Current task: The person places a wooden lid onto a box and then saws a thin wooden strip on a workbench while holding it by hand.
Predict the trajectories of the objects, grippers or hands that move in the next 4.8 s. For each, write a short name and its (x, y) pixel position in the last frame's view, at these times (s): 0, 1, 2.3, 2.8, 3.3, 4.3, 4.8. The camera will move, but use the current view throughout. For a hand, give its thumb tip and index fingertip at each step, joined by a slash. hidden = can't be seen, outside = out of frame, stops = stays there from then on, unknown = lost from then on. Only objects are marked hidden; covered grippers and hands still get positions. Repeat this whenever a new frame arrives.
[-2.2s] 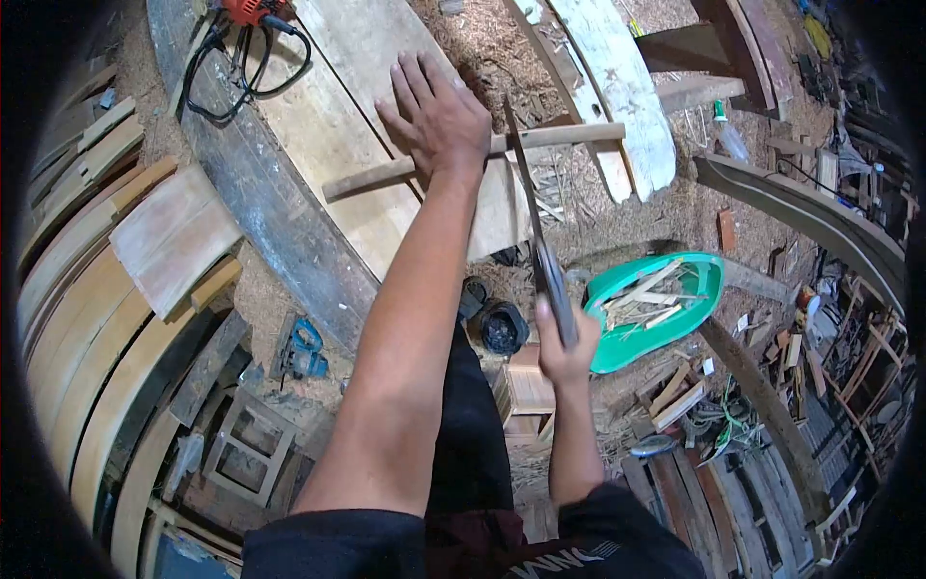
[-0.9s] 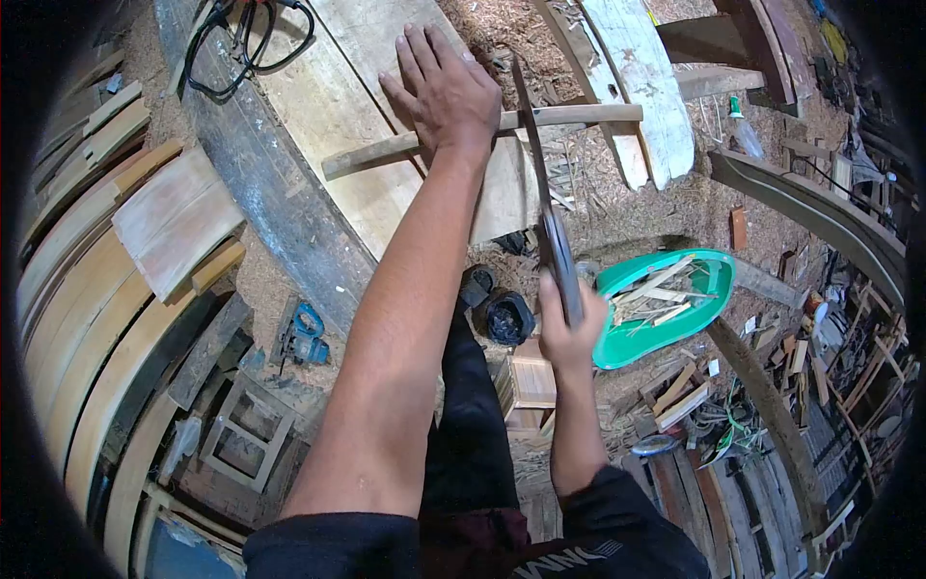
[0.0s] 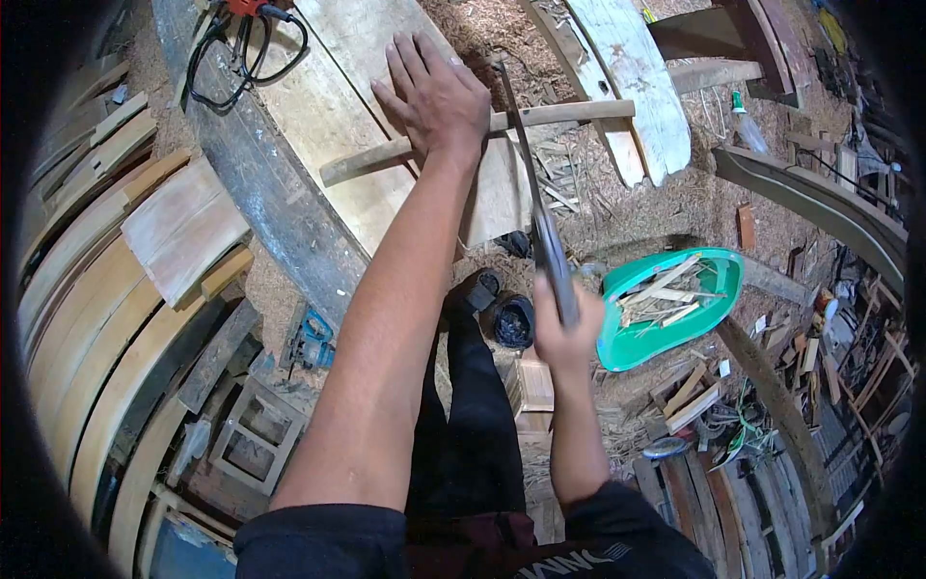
hand saw with dark handle: (540, 210) (544, 249) (520, 138) (535, 217) (536, 207) (538, 195) (540, 228)
right hand: (538, 277)/(540, 300) (539, 323)/(541, 341) (521, 202)/(525, 228) (530, 285)/(534, 306) (536, 283)/(539, 307) (540, 283)/(546, 304) (536, 326)/(541, 344)

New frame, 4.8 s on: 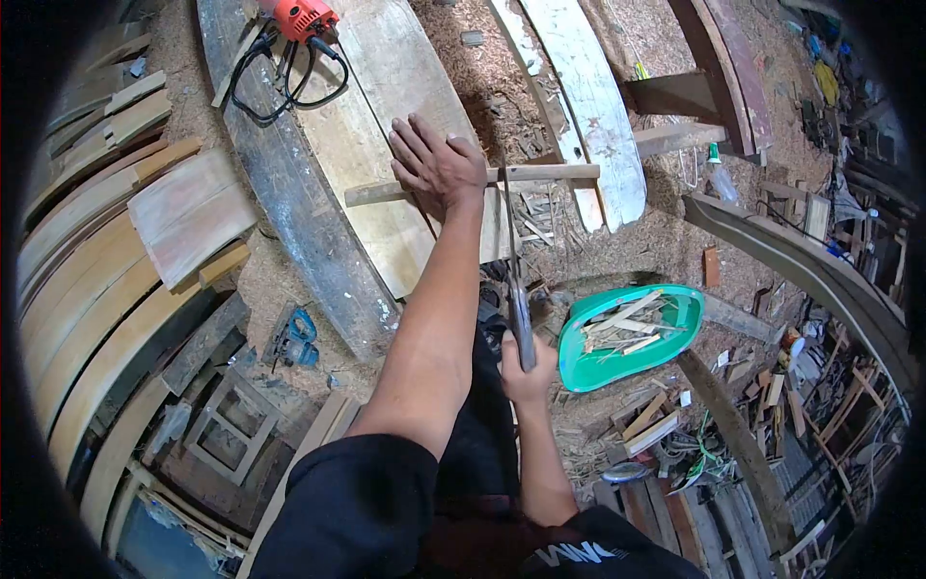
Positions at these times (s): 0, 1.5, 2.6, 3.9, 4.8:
hand saw with dark handle: (514, 261) (512, 261) (513, 263) (512, 212) (527, 270)
right hand: (505, 332)/(508, 347) (504, 324)/(506, 340) (508, 326)/(511, 345) (516, 268)/(519, 290) (525, 328)/(527, 346)

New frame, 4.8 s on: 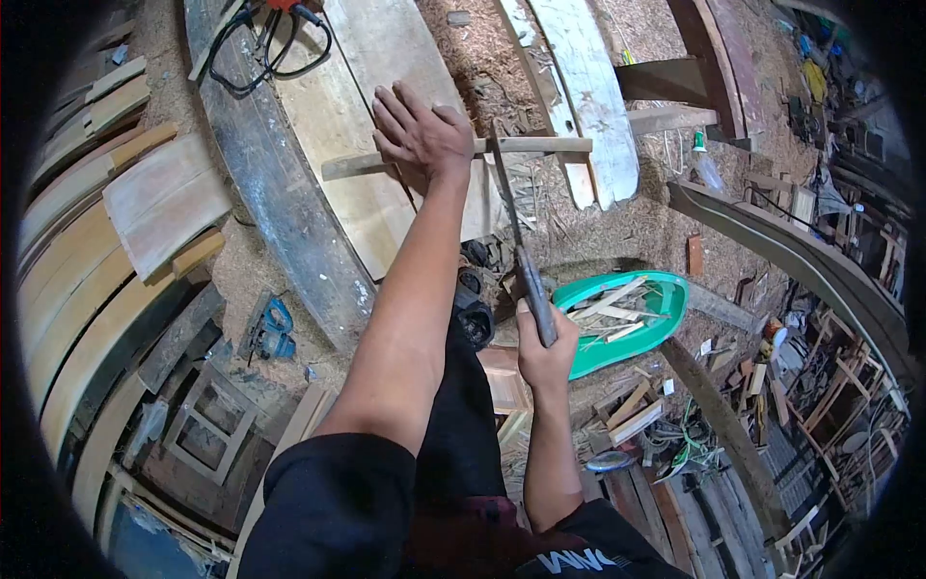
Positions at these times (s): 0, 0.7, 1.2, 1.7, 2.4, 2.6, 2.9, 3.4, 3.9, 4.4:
hand saw with dark handle: (519, 243) (507, 236) (498, 184) (500, 199) (500, 185) (506, 246) (504, 250) (502, 198) (499, 186) (504, 243)
right hand: (518, 306)/(519, 326) (505, 291)/(508, 311) (495, 250)/(500, 274) (495, 264)/(498, 284) (494, 239)/(499, 261) (501, 310)/(505, 328) (501, 315)/(502, 336) (501, 258)/(506, 280) (499, 247)/(501, 269) (499, 305)/(497, 322)

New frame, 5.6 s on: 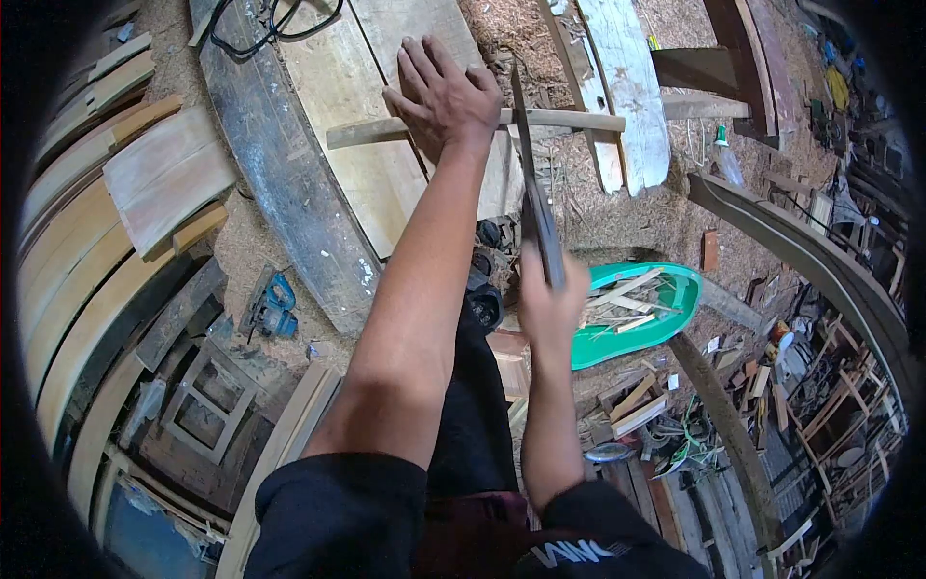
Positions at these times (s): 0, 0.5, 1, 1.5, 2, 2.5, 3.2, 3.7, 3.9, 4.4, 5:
hand saw with dark handle: (531, 181) (530, 165) (534, 238) (526, 143) (532, 192) (533, 205) (536, 220) (525, 134) (523, 125) (531, 203) (525, 151)
right hand: (528, 247)/(530, 273) (524, 229)/(526, 257) (527, 298)/(527, 320) (527, 221)/(530, 244) (528, 258)/(531, 286) (533, 270)/(533, 298) (532, 289)/(529, 310) (528, 197)/(529, 221) (524, 176)/(525, 200) (532, 270)/(534, 295) (517, 213)/(523, 236)

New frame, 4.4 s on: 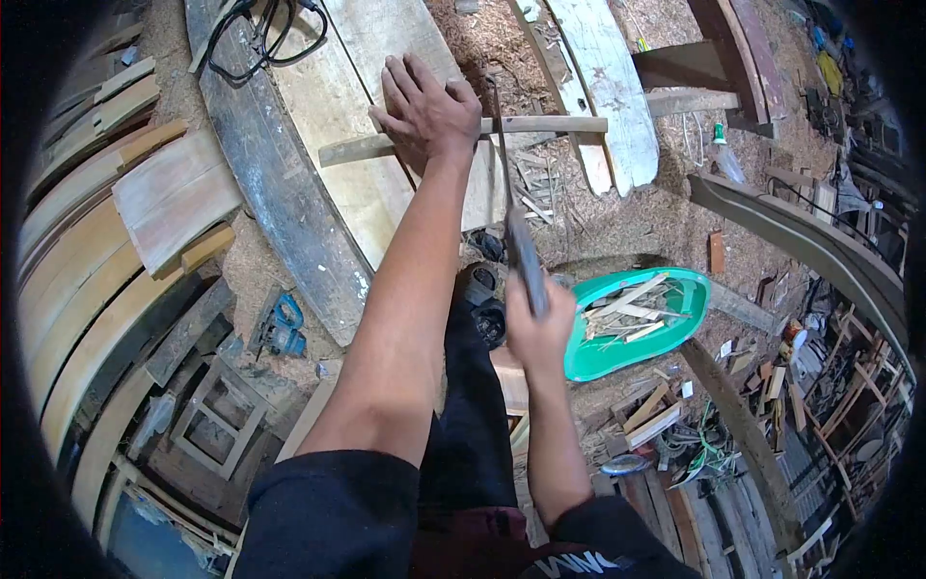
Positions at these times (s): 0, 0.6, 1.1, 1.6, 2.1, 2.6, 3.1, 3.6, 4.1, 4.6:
hand saw with dark handle: (511, 207) (504, 157) (512, 187) (514, 195) (500, 134) (505, 201) (521, 233) (500, 153) (515, 195) (537, 229)
left hand: (452, 83)/(406, 54) (455, 84)/(406, 54) (454, 83)/(408, 54) (451, 81)/(405, 51) (451, 82)/(404, 52) (453, 85)/(405, 53) (454, 81)/(404, 51) (453, 81)/(404, 52) (453, 79)/(406, 52) (463, 92)/(442, 61)
right hand: (515, 273)/(519, 298) (499, 218)/(507, 241) (508, 264)/(513, 284) (516, 254)/(517, 277) (503, 190)/(509, 218) (501, 267)/(503, 289) (512, 299)/(516, 326) (500, 220)/(506, 246) (512, 270)/(517, 291) (544, 287)/(549, 310)

